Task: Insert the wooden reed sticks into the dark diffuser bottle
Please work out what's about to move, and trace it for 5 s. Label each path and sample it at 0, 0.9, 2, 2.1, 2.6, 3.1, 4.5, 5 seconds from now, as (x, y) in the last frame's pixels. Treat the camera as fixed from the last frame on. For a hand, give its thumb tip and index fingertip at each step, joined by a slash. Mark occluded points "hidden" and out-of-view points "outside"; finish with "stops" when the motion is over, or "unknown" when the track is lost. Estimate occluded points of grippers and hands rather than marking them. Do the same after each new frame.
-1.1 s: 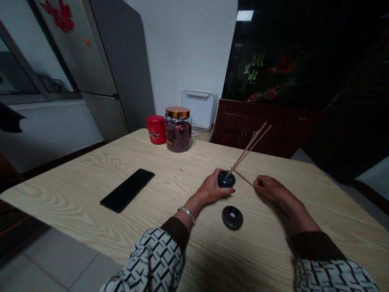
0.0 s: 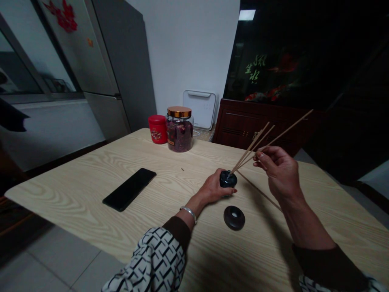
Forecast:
dark glass diffuser bottle: (228, 181) (227, 181) (228, 181) (228, 181) (228, 181) (228, 182) (227, 181) (223, 169)
wooden reed stick: hidden (261, 193) (274, 143) (267, 145) hidden hidden hidden hidden
left hand: (237, 192)/(229, 174) (237, 192)/(229, 174) (237, 192)/(229, 174) (237, 192)/(229, 174) (237, 192)/(229, 175) (237, 192)/(229, 174) (236, 192)/(229, 175) (226, 183)/(218, 165)
right hand: (256, 153)/(260, 152) (259, 190)/(258, 190) (261, 151)/(266, 150) (254, 153)/(260, 152) (246, 174)/(248, 177) (259, 191)/(260, 191) (231, 172)/(236, 165) (225, 168)/(226, 160)

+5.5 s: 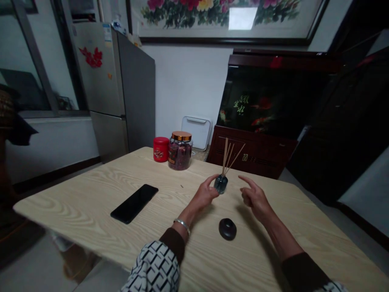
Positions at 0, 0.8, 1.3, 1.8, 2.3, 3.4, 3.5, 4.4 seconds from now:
dark glass diffuser bottle: (221, 184) (221, 184) (221, 184) (220, 186) (221, 194) stops
round dark bottle cap: (227, 229) (227, 229) (227, 229) (227, 229) (227, 229) (228, 176) (225, 177) (221, 182)
bunch of wooden reed sticks: (228, 157) (228, 157) (228, 157) (228, 157) (264, 151) (225, 202) stops
left hand: (221, 194)/(219, 176) (226, 170)/(224, 134) (217, 174)/(219, 161) (221, 197)/(214, 179) (229, 206)/(221, 189) stops
right hand: (241, 189)/(239, 177) (297, 162)/(289, 131) (250, 172)/(244, 166) (217, 186)/(220, 179) (253, 156)/(250, 163) (227, 178)/(230, 169) (222, 178)/(227, 173) (213, 183)/(223, 182)

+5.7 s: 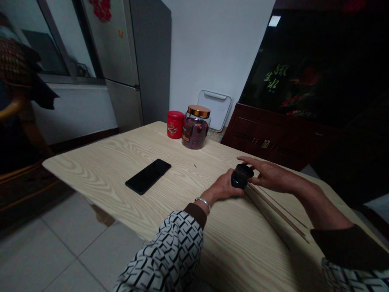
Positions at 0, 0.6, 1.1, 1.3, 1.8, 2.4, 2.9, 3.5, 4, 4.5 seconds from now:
dark glass diffuser bottle: (239, 181) (239, 181) (238, 180) (239, 180) (238, 185) (253, 193) (253, 193) (239, 181) (239, 186) (240, 185)
round dark bottle cap: (244, 170) (243, 171) (243, 171) (243, 171) (244, 172) (264, 179) (264, 179) (243, 170) (245, 175) (248, 176)
left hand: (246, 195)/(240, 175) (246, 195)/(240, 175) (245, 194)/(240, 173) (245, 194)/(240, 175) (238, 195)/(228, 176) (280, 21)/(259, 115) (234, 126)/(231, 162) (246, 194)/(240, 177) (245, 197)/(240, 180) (247, 198)/(240, 181)
right hand: (245, 179)/(239, 157) (243, 174)/(245, 155) (240, 176)/(239, 166) (238, 174)/(241, 168) (242, 178)/(253, 164) outside (350, 155)/(318, 188) (234, 170)/(245, 172) (242, 177)/(246, 171) (243, 187)/(235, 162)

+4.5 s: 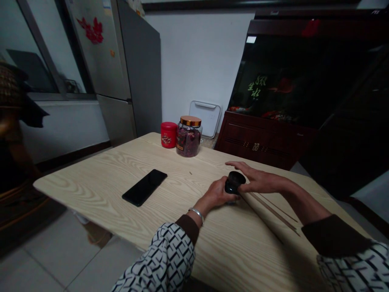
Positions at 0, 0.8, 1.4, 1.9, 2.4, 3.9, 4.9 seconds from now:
round dark bottle cap: (237, 178) (252, 168) (235, 218) stops
wooden reed stick: hidden hidden hidden (259, 209) (264, 166) (254, 159) (254, 159)
wooden reed stick: hidden hidden hidden hidden hidden (263, 202) (287, 158)
right hand: (234, 189)/(225, 166) (249, 178)/(249, 162) (240, 227)/(246, 213) (258, 209)/(255, 210) (265, 171)/(265, 168) (257, 197)/(257, 196) (284, 160)/(284, 161)

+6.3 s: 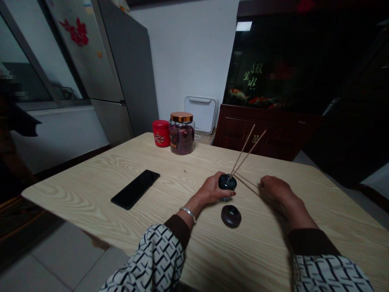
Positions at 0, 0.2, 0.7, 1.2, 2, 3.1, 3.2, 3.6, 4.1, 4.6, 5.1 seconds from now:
wooden reed stick: (265, 190) (264, 192) (266, 148) (243, 157) hidden hidden hidden hidden hidden hidden hidden
wooden reed stick: hidden hidden hidden hidden (261, 196) (243, 154) hidden hidden hidden hidden hidden
wooden reed stick: hidden hidden hidden hidden hidden hidden hidden (263, 198) (277, 176) (297, 143) (251, 151)
right hand: (263, 188)/(262, 190) (262, 188)/(263, 190) (262, 154)/(263, 150) (239, 163)/(241, 162) (257, 192)/(256, 193) (237, 165)/(241, 167) (246, 171)/(249, 174) (260, 195)/(260, 194) unknown

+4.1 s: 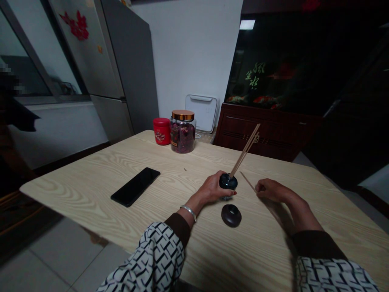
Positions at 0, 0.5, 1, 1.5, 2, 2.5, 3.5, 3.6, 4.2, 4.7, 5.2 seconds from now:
dark glass diffuser bottle: (228, 183) (227, 184) (227, 184) (227, 183) (227, 184) (228, 184) (227, 183) (227, 183) (233, 170) (241, 172) (241, 172)
wooden reed stick: (278, 176) (300, 143) (253, 151) (250, 154) (250, 154) (250, 154) hidden hidden hidden hidden hidden
wooden reed stick: hidden (264, 202) (264, 202) (264, 200) (265, 165) (275, 141) hidden hidden hidden hidden hidden
left hand: (236, 194)/(230, 178) (236, 194)/(229, 177) (236, 194)/(229, 177) (236, 194)/(229, 178) (236, 194)/(230, 178) (236, 194)/(229, 177) (233, 195)/(228, 177) (234, 196)/(228, 176) (223, 182)/(220, 172) (225, 179)/(225, 159) (226, 126)/(217, 78)

